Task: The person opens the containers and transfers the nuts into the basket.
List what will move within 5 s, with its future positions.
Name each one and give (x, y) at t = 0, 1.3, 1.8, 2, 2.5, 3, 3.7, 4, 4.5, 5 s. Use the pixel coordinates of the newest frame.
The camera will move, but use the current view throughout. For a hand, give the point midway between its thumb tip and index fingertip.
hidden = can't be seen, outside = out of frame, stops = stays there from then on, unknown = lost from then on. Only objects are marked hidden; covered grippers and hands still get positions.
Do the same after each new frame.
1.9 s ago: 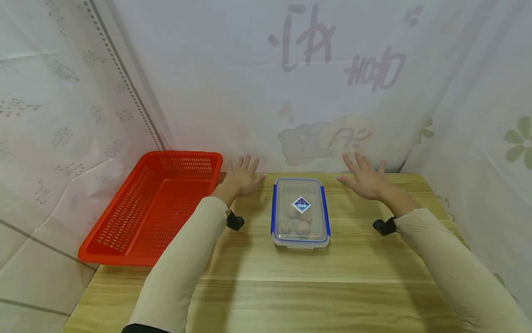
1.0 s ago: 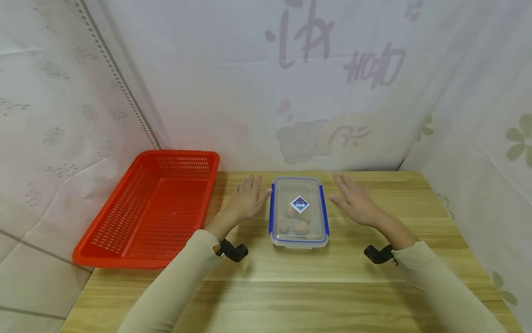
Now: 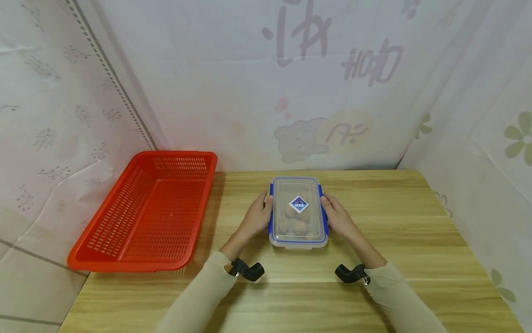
left hand: (263, 193) (267, 197) (267, 197) (267, 197) (267, 199) (265, 202) (265, 203) stops

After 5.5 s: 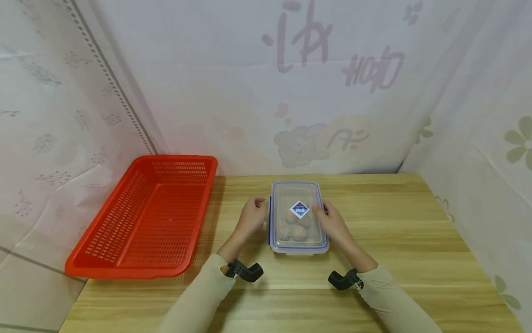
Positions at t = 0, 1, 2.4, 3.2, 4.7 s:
clear plastic lid with blue seal: (298, 216) (299, 215) (298, 205) (300, 190) (339, 192)
left hand: (259, 201) (268, 213) (266, 196) (263, 181) (302, 180)
right hand: (312, 202) (314, 211) (314, 198) (322, 185) (358, 184)

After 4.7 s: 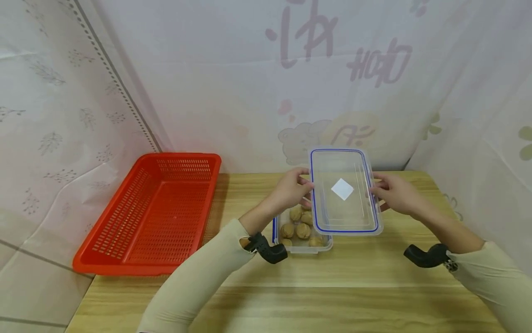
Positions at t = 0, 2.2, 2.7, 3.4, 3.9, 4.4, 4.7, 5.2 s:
clear plastic lid with blue seal: (344, 191) (385, 232) stops
right hand: (364, 182) (405, 226) (405, 227) (408, 217) (397, 204) (383, 194) (373, 192) (354, 191)

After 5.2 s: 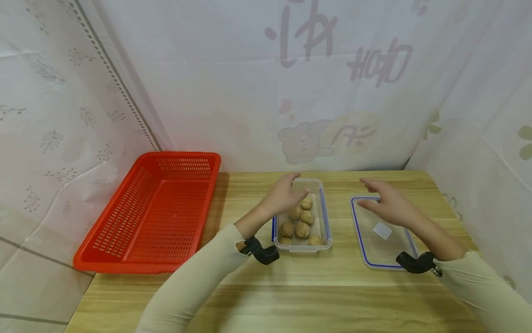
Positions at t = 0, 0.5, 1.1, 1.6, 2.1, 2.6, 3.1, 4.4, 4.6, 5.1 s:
walnut: (307, 203) (307, 203) (307, 203) (307, 203) (307, 203) (307, 202) (306, 195) (257, 144) (243, 142) hidden
left hand: (299, 182) (292, 182) (298, 187) (301, 194) (303, 201) (304, 204) (304, 196) (254, 144) (239, 141) unknown
right hand: (353, 190) (333, 195) (321, 206) stops

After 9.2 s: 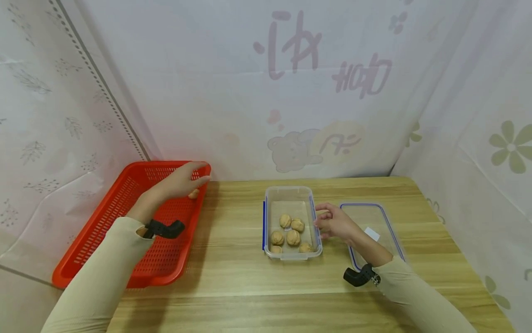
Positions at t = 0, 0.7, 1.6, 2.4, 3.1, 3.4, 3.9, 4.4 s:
left hand: (202, 172) (229, 183) (267, 198) (283, 201) (283, 209) (280, 213) (281, 220) (281, 222)

